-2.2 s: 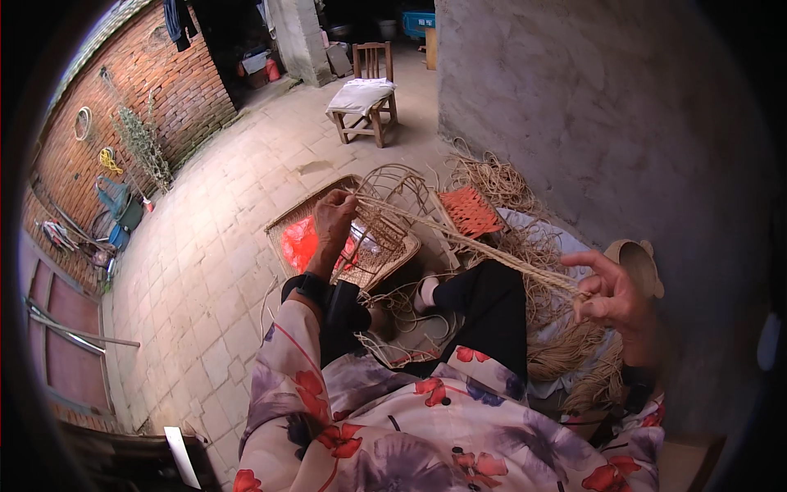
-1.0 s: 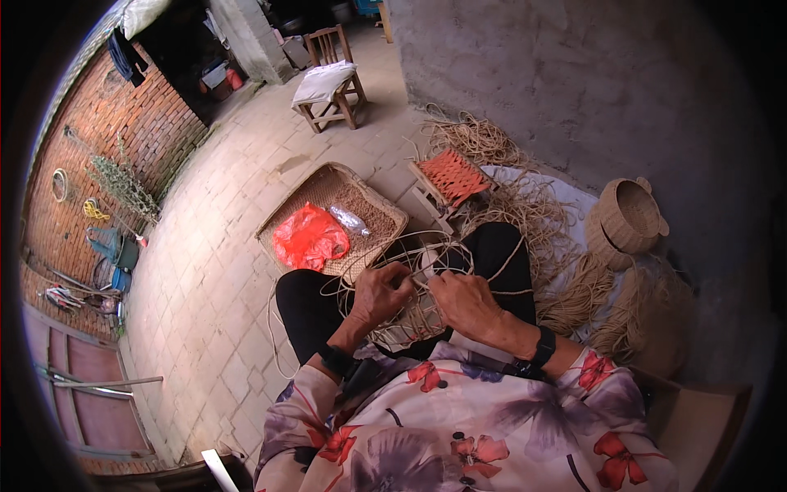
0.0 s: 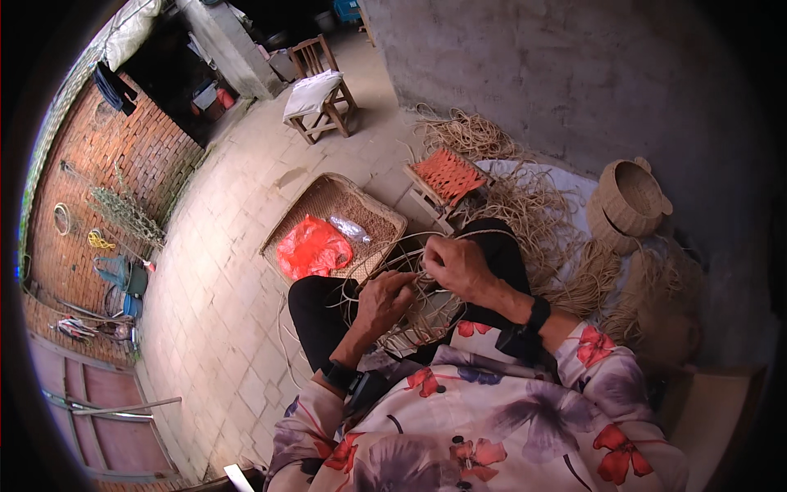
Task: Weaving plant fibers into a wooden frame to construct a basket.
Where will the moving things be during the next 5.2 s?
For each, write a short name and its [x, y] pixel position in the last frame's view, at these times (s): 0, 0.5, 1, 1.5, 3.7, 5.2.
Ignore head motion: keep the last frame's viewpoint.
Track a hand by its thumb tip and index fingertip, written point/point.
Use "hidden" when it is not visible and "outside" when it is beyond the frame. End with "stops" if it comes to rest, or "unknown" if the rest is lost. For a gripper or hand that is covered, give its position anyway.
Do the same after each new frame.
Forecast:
long plant fiber weaving strand: [418, 264] [422, 274] [417, 265] [508, 234] [463, 249] [407, 274]
left hand: [409, 289]/[413, 275] [410, 289]/[413, 280] [413, 281]/[412, 274] [405, 279]/[399, 279] stops
right hand: [429, 261]/[434, 256] [435, 293]/[435, 283] [422, 265]/[431, 264] [607, 192]/[604, 188] [509, 222]/[509, 220] [417, 290]/[419, 285]

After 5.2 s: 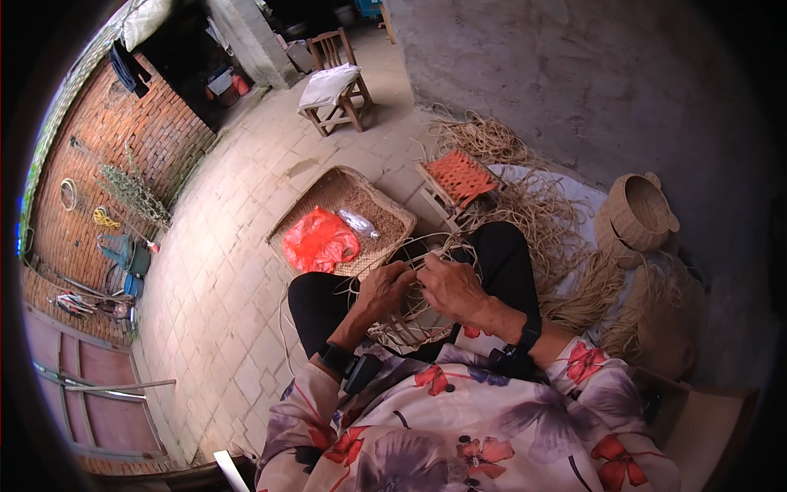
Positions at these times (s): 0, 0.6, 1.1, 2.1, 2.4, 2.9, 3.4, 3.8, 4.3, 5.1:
open lattice basket frame: [416, 301] [419, 287] [413, 277] [411, 273] [411, 274] [411, 273] [419, 291] [412, 298] stops
long plant fiber weaving strand: [417, 271] [432, 275] [426, 273] [435, 300] [526, 263] [454, 281] [428, 323] [398, 247] [419, 295] [423, 306]
left hand: [413, 275]/[410, 278] [402, 250]/[397, 256] [399, 230]/[396, 243] [386, 232]/[385, 245] [387, 231]/[388, 242] [389, 234]/[386, 249] [399, 260]/[395, 265] [397, 257]/[400, 261] [403, 269]/[401, 272] [406, 272]/[405, 274]
right hand: [425, 287]/[428, 283] [454, 300]/[458, 304] [447, 288]/[442, 279] [457, 317]/[455, 309] [621, 240]/[625, 239] [479, 298]/[483, 285] [450, 349]/[457, 344] [396, 246]/[411, 241] [440, 311]/[441, 300] [442, 323]/[431, 325]

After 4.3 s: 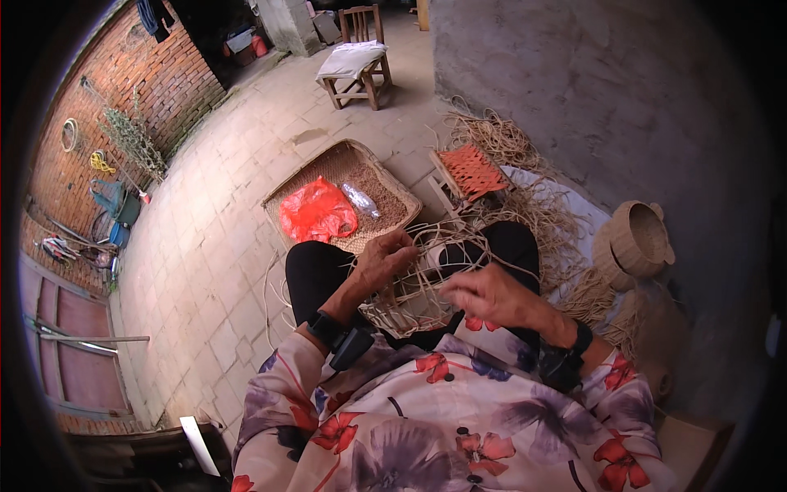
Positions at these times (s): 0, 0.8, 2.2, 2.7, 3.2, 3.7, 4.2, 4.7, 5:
long plant fiber weaving strand: [430, 280] [428, 293] [423, 246] [421, 252] [425, 246] [509, 233] [495, 246] [432, 261] [436, 260]
left hand: [414, 251]/[411, 254] [416, 255]/[414, 257] [424, 261]/[422, 250] [420, 266]/[422, 251] [421, 267]/[417, 249] [425, 264]/[413, 251] [424, 264]/[426, 259] stops
right hand: [451, 299]/[451, 289] [445, 312]/[433, 314] [433, 275]/[424, 255] [428, 276]/[428, 261] [430, 244]/[439, 244] [595, 220]/[595, 211] [613, 238]/[611, 217] [450, 271]/[444, 264] [446, 276]/[449, 269]

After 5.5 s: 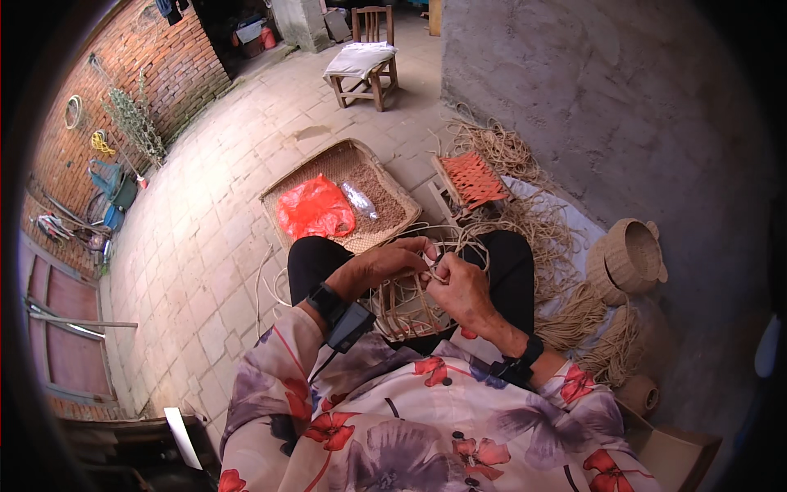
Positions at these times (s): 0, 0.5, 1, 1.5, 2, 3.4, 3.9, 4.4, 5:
long plant fiber weaving strand: [434, 268] [441, 264] [524, 237] [482, 251] [426, 259] [516, 295] [441, 259] [421, 267] [524, 241]
left hand: [428, 271]/[434, 263] [427, 272]/[437, 267] [431, 264]/[427, 260] [423, 263]/[421, 265] [423, 266]/[421, 278] [418, 250]/[411, 254] [418, 253]/[411, 266] [416, 275]/[414, 266] [409, 266]/[409, 260]
right hand: [428, 281]/[444, 274] [449, 268]/[450, 283] [634, 231]/[624, 232] [626, 239]/[626, 240] [433, 293]/[432, 275] [649, 225]/[648, 232] [461, 273]/[461, 267] [425, 276]/[433, 280] [657, 221]/[644, 224]

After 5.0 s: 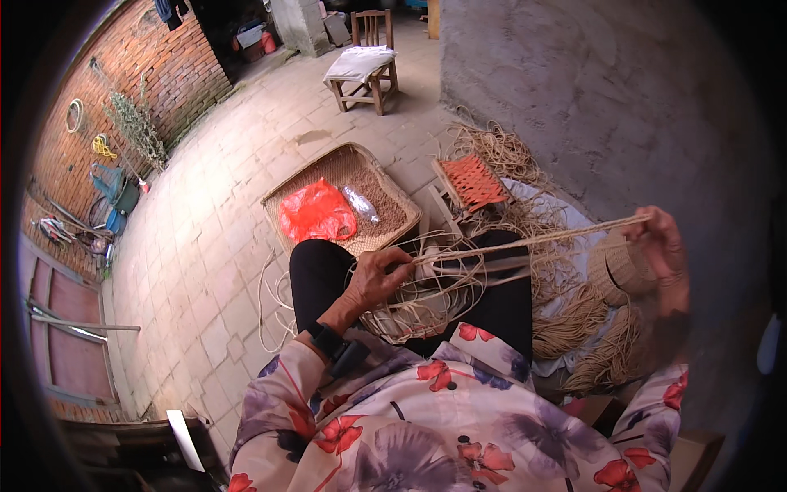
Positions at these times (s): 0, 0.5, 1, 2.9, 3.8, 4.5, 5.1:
open lattice basket frame: [421, 289] [424, 285] [419, 278] [414, 265] [418, 272] [418, 282] [421, 282]
long plant fiber weaving strand: [523, 242] [507, 255] [460, 251] [460, 293] [446, 302] [409, 230] [439, 282]
left hand: [409, 268]/[409, 263] [412, 253]/[406, 251] [406, 237]/[401, 242] [402, 226]/[398, 234] [403, 234]/[399, 243] [408, 241]/[409, 250] [416, 249]/[408, 257]
right hand: [655, 220]/[642, 223] [585, 248]/[584, 250] [483, 249]/[483, 237] [478, 324]/[488, 314] [434, 333]/[433, 324] [407, 218]/[421, 222] [456, 297]/[449, 300]

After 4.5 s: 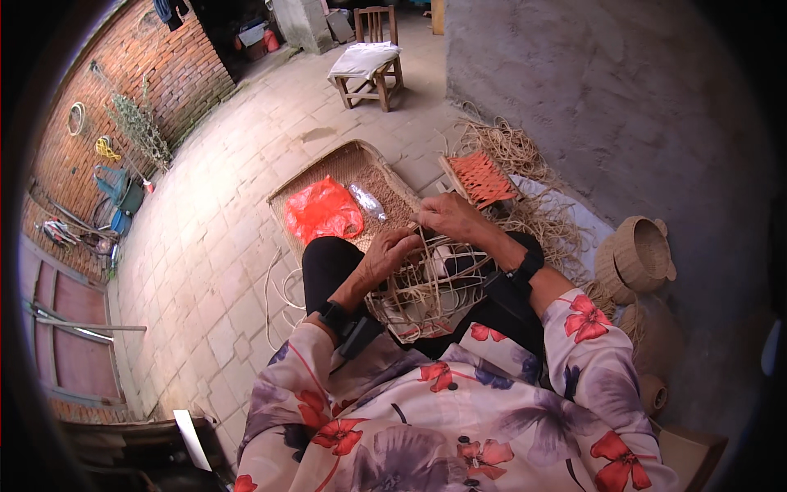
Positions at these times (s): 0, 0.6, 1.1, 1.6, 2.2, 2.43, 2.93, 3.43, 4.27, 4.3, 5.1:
long plant fiber weaving strand: [418, 230] [449, 283] [434, 293] [432, 290] [437, 256] [432, 256] [435, 259] [433, 242] [489, 242] [486, 236] [441, 260]
left hand: [417, 241]/[419, 250] [425, 249]/[417, 258] [426, 256]/[417, 261] [426, 256]/[419, 251] [429, 258]/[430, 252] [426, 262]/[429, 253] [425, 263]/[424, 253] [429, 258]/[424, 246] [430, 257]/[430, 255] stops
right hand: [416, 218]/[430, 221] [466, 298]/[459, 301] [445, 315]/[438, 313] [446, 311]/[440, 311] [440, 282]/[439, 269] [439, 275]/[439, 265] [442, 272]/[450, 265] [435, 242]/[446, 242] [635, 271]/[643, 261] [626, 273]/[632, 262] [453, 278]/[448, 275]

